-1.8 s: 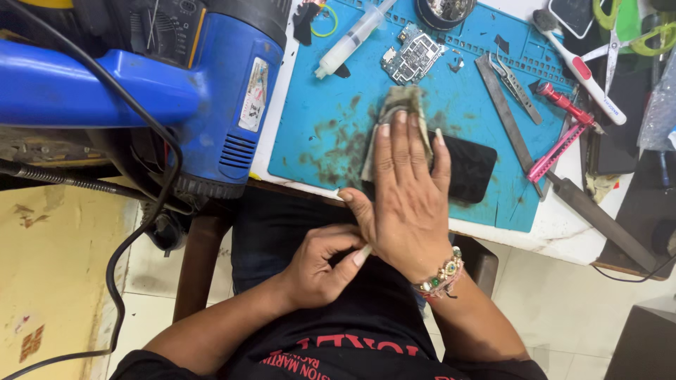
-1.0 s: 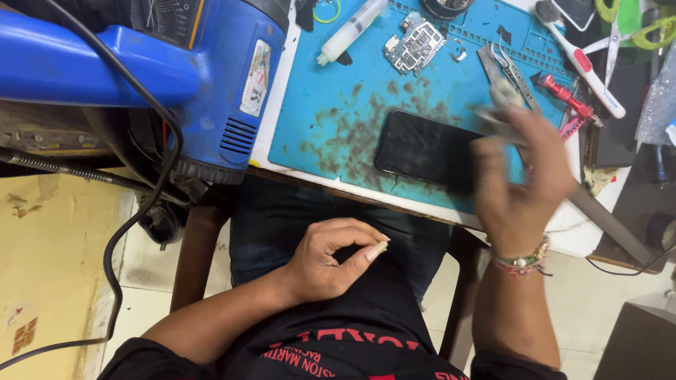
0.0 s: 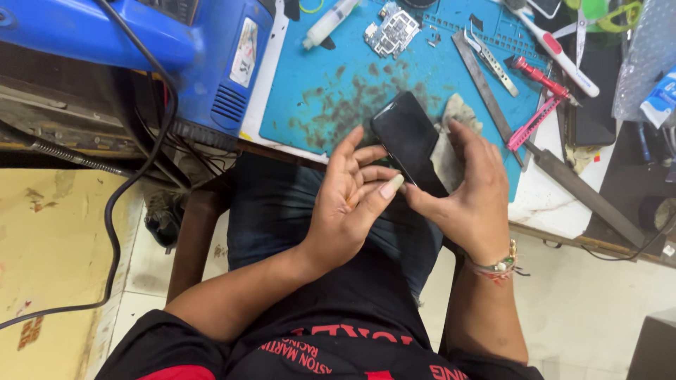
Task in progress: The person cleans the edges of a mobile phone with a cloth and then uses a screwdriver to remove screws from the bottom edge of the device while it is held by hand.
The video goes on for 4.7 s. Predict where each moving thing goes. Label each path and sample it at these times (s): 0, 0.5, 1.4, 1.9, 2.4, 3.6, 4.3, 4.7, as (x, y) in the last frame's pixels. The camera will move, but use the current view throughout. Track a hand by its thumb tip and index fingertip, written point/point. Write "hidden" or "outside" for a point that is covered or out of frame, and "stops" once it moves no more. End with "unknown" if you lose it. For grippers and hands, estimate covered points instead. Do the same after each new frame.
black smartphone: (412, 142) (389, 194) (389, 204) (414, 191) (420, 128) (416, 123) (405, 120) (404, 119)
stained grey cloth: (452, 142) (420, 209) (442, 252) (461, 191) (463, 124) (468, 132) (442, 117) (437, 117)
left hand: (389, 186)/(363, 127) (391, 174)/(412, 131) (313, 147)/(402, 142) (390, 159)/(382, 144) (399, 115)/(398, 98) (402, 118)/(390, 105) stops
right hand: (408, 187)/(452, 123) (400, 248)/(432, 185) (430, 252)/(417, 220) (480, 239)/(460, 211) (476, 156)/(475, 134) (456, 140)/(470, 131) (426, 131)/(445, 117) (421, 125)/(442, 117)

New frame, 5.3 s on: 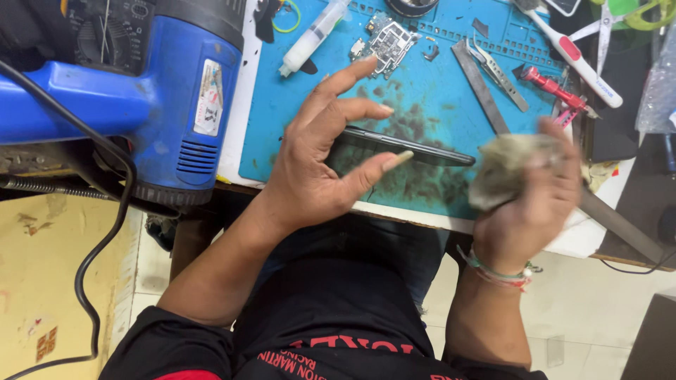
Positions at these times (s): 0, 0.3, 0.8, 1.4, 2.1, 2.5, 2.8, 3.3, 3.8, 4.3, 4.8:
black smartphone: (407, 147) (405, 150) (387, 155) (383, 161) (405, 139) (396, 118) (396, 118) (404, 131) (453, 177) (438, 203) (419, 194)
stained grey cloth: (509, 169) (476, 171) (460, 176) (455, 161) (509, 165) (515, 144) (533, 109) (535, 115) stops
left hand: (393, 164)/(379, 119) (398, 157)/(391, 128) (366, 168)/(355, 139) (355, 172)/(359, 154) (372, 182)/(352, 120) (356, 156)/(340, 114) (353, 149)/(341, 108) (364, 157)/(359, 115) (432, 178)/(446, 155) (420, 210)/(431, 195) (391, 200)/(394, 186)
right hand: (535, 155)/(548, 121) (435, 166)/(448, 148) (417, 177)/(441, 141) (416, 172)/(427, 152) (535, 157)/(542, 124) (537, 158)/(559, 120) (511, 136)/(518, 121) (422, 170)/(470, 102) (474, 193)/(509, 162) (445, 208)/(464, 179) (427, 211)/(457, 171)

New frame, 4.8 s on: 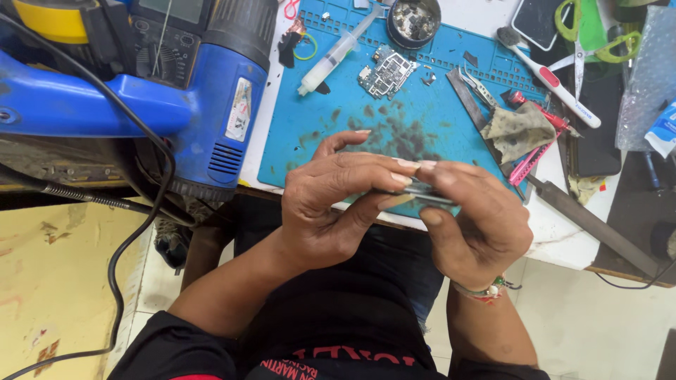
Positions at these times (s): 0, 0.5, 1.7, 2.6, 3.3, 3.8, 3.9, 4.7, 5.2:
left hand: (394, 199)/(397, 185) (397, 193)/(400, 178) (360, 204)/(351, 161) (390, 223)/(368, 173) (416, 260)/(416, 201) (427, 260)/(427, 198) (429, 264)/(428, 201) (403, 257)/(417, 210) (406, 246)/(394, 218)
right hand: (425, 209)/(451, 174) (441, 200)/(446, 173) (408, 213)/(434, 185) (416, 212)/(441, 198) (425, 226)/(458, 199) (498, 229)/(529, 215) (498, 228)/(531, 215) (498, 225)/(524, 221) (499, 225)/(522, 221)

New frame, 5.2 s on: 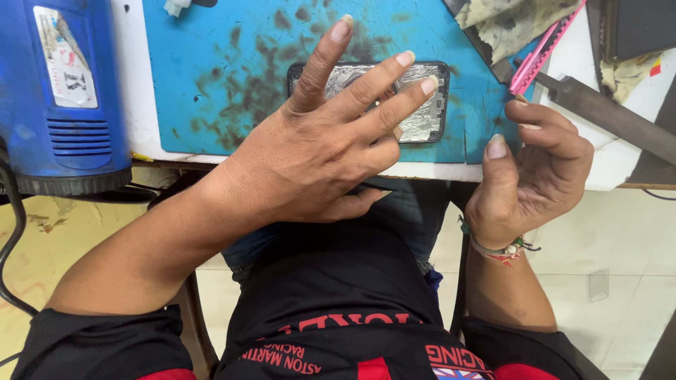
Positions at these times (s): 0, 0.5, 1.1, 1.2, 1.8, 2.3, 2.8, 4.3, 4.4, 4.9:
black smartphone: (370, 100) (370, 100) (370, 100) (370, 100) (367, 98) (373, 97) (363, 102) (335, 100) (341, 98) (378, 109)
left hand: (377, 186)/(355, 153) (366, 158)/(370, 144) (420, 195)/(420, 118) (397, 196)/(378, 90) (327, 170)/(300, 48) (332, 156)/(306, 76) (323, 124)/(314, 81) (308, 127)/(311, 86) (309, 124)/(312, 82) (328, 125)/(330, 92)
right hand: (500, 140)/(534, 130) (462, 123)/(467, 117) (462, 123)/(466, 111) (460, 123)/(470, 113) (425, 131)/(448, 103) (420, 124)/(448, 89) (420, 121)/(446, 83) (424, 134)/(402, 85) (472, 120)/(411, 76) (449, 115)/(403, 93)

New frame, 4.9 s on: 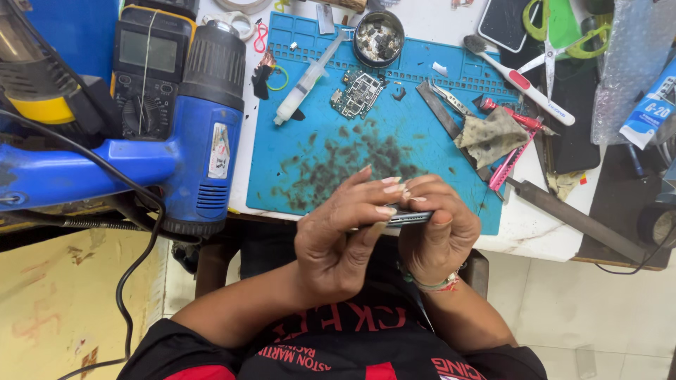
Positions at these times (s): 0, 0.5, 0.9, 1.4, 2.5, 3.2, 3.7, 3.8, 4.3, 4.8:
black smartphone: (405, 216) (398, 224) (398, 222) (401, 224) (387, 228) (396, 232) (396, 238) (396, 239) (384, 226) (395, 226)
left hand: (380, 224)/(385, 211) (378, 232)/(379, 223) (381, 233)/(382, 228) (383, 235)/(388, 217) (403, 245)/(390, 229) (376, 237)/(394, 215) (370, 246)/(395, 227) (370, 245)/(396, 229) (390, 241)/(393, 198) (408, 245)/(403, 226)
right hand: (440, 221)/(415, 203) (430, 229)/(411, 207) (427, 233)/(412, 207) (402, 240)/(414, 212) (422, 242)/(415, 220) (456, 236)/(415, 212) (436, 246)/(410, 224) (434, 247)/(410, 225) (427, 236)/(406, 213) (413, 101)/(442, 51)

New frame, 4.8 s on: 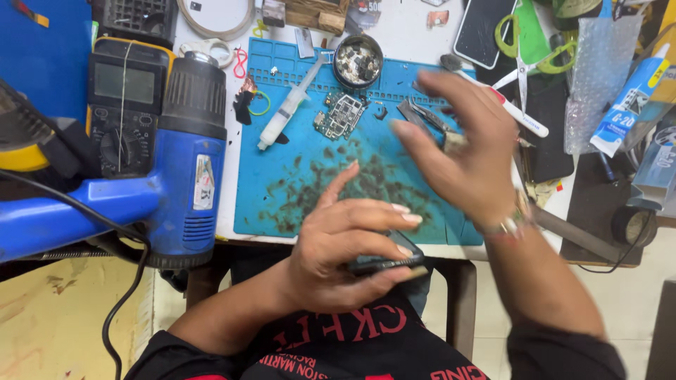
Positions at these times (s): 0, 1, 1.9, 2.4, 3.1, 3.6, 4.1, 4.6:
black smartphone: (389, 256) (379, 255) (392, 264) (377, 236) (319, 211) (343, 212) stops
stained grey cloth: (454, 142) (460, 140) (504, 146) (483, 154) (501, 152) stops
left hand: (403, 274)/(397, 257) (393, 271)/(397, 237) (403, 282)/(402, 257) (396, 273)/(398, 256) (393, 252)/(398, 221) (343, 234)/(309, 163) (344, 258)/(301, 161) (342, 257)/(300, 157)
right hand: (400, 128)/(427, 78) (426, 176)/(452, 145) (538, 177)/(554, 149) (484, 192)/(491, 173) (480, 182)/(490, 173) (411, 223)/(439, 178) (389, 241)/(422, 186) (388, 244)/(421, 188)

